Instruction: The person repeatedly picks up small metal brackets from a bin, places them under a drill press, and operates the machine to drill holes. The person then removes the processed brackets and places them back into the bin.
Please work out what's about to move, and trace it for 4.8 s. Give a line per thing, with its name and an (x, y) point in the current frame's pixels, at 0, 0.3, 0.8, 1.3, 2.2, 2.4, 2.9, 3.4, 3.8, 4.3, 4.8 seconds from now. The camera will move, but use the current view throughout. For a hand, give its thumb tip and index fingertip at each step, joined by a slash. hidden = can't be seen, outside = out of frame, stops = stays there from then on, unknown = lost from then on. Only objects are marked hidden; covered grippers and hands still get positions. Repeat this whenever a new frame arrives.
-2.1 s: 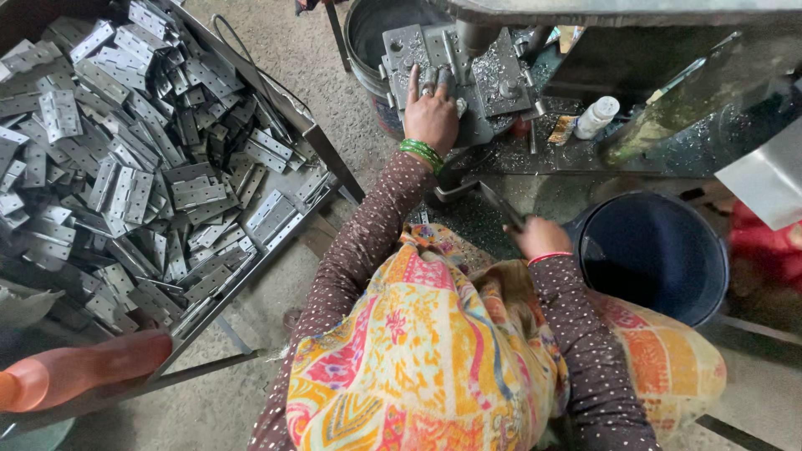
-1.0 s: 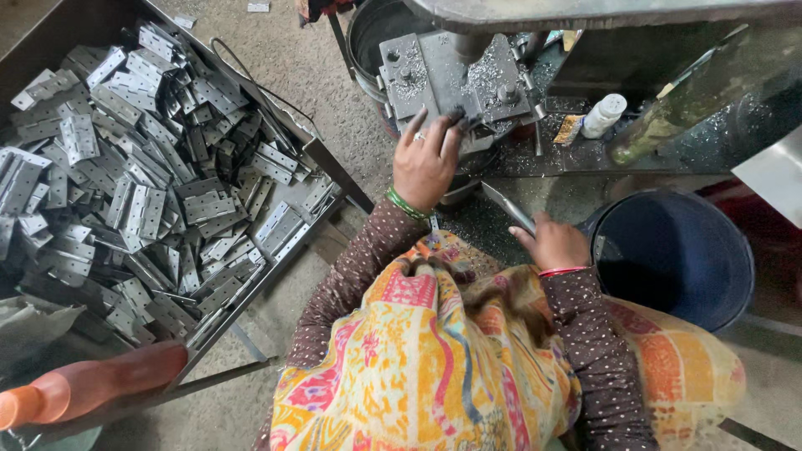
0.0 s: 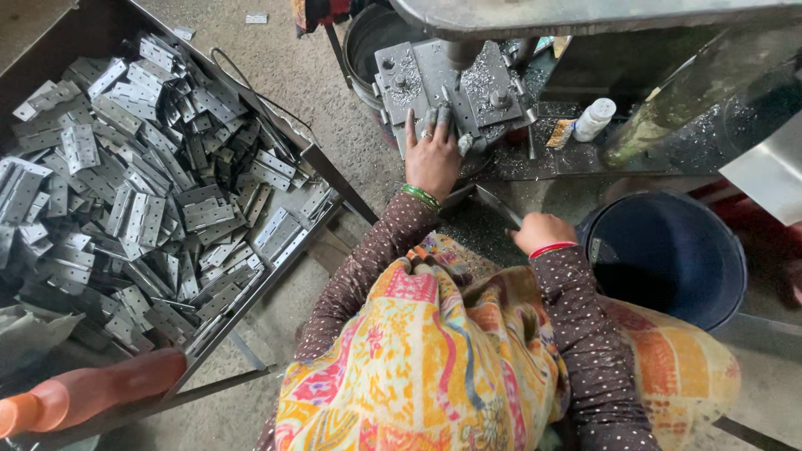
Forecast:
metal drill press lever handle: (500, 208) (497, 222) (500, 208) (502, 215) (502, 207) (504, 215) (512, 211) (510, 204) (517, 204) (518, 202) (505, 216)
steel hinge bracket: (449, 109) (446, 107) (446, 100) (447, 94) (438, 72) (437, 59) (430, 67) stops
steel hinge bracket: hidden hidden hidden hidden hidden hidden hidden hidden hidden (220, 225) (284, 201)
left hand: (455, 144)/(452, 120) (450, 145)/(445, 120) (446, 136)/(445, 127) (448, 140)/(447, 128) (443, 117)/(444, 106) (444, 110)/(444, 104) (399, 197)/(396, 178) (245, 230)/(221, 210) (215, 221)/(209, 203) (237, 237)/(237, 225) (292, 218)/(292, 197)
right hand: (510, 232)/(528, 232) (500, 236)/(517, 238) (509, 234)/(530, 234) (505, 238)/(525, 237) (512, 232)/(532, 231) (508, 233)/(526, 235) (509, 232)/(536, 234) (513, 231)/(547, 244) (520, 231)/(554, 238) (520, 227)/(554, 231) (509, 240)/(536, 243)

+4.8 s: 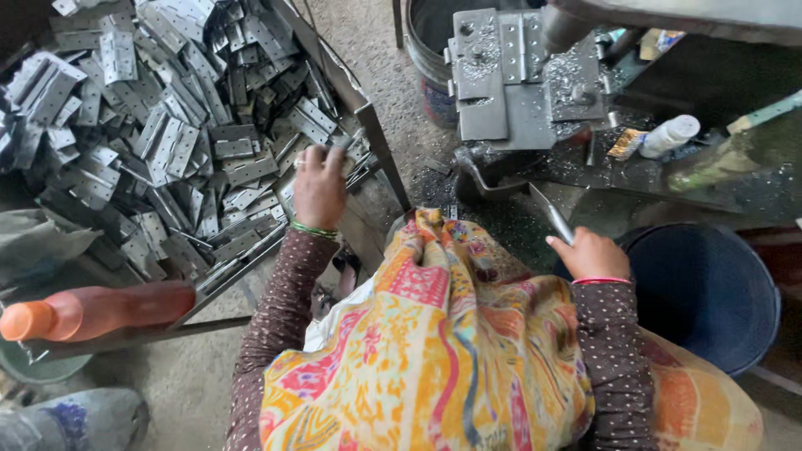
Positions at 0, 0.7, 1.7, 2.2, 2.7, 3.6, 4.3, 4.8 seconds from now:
steel hinge bracket: (331, 153) (519, 117) (522, 96) (524, 70) (521, 61) (519, 39) (545, 131) (498, 89)
left hand: (335, 172)/(340, 150) (501, 167)/(503, 132) (511, 135)/(515, 109) (509, 125)/(513, 110) (511, 104)/(513, 93) (511, 103)/(511, 97) (526, 147)/(530, 138) (486, 115)/(493, 81)
right hand: (549, 239)/(577, 248) (548, 238)/(573, 244) (546, 245)/(563, 250) (541, 241)/(559, 244) (546, 238)/(566, 242) (539, 240)/(558, 246) (546, 236)/(572, 242) (547, 235)/(573, 241)

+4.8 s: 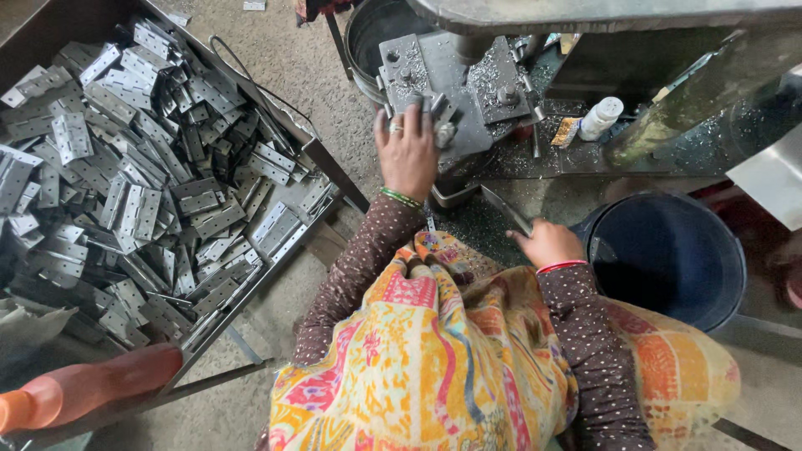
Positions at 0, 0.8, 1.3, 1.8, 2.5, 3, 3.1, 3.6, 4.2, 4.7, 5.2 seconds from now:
steel hinge bracket: (432, 110) (452, 113) (447, 108) (447, 103) (439, 80) (436, 65) (430, 73) stops
steel hinge bracket: hidden hidden hidden hidden hidden hidden hidden (202, 298) (214, 252) (367, 149) (438, 136)
left hand: (426, 135)/(426, 104) (458, 142)/(450, 107) (448, 137)/(446, 110) (449, 145)/(448, 123) (445, 129)/(445, 119) (446, 120)/(445, 110) (451, 134)/(449, 124) (296, 228)/(286, 205) (240, 262)/(243, 257) (387, 174)/(393, 166) (435, 168)/(444, 139)
right hand: (509, 235)/(534, 237) (505, 240)/(525, 240) (516, 243)/(531, 244) (501, 244)/(523, 246) (503, 238)/(524, 241) (504, 242)/(523, 241) (508, 244)/(530, 238) (513, 234)/(546, 249) (516, 239)/(547, 244) (512, 243)/(538, 247) (512, 244)/(535, 245)

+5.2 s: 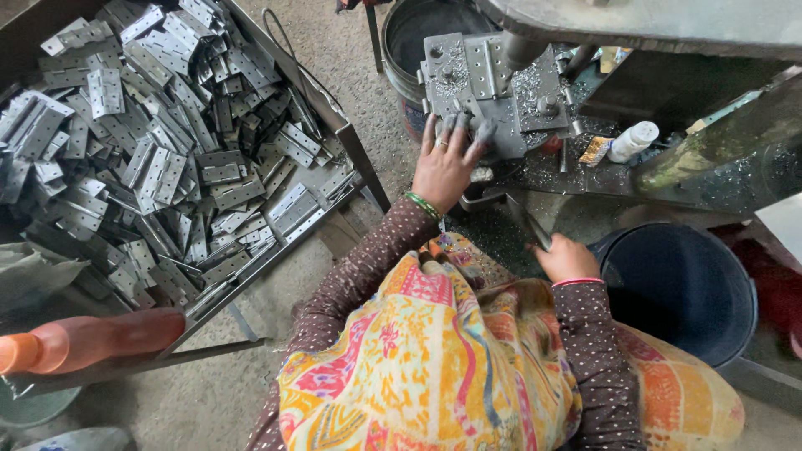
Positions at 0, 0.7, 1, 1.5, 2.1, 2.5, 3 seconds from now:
steel hinge bracket: (481, 123) (492, 120) (490, 110) (490, 114) (488, 96) (493, 91) (491, 76)
left hand: (467, 158)/(482, 130) (495, 153)/(485, 109) (494, 145)/(481, 100) (484, 145)/(480, 115) (483, 139)/(481, 114) (486, 140)/(485, 119) (484, 123)/(480, 113)

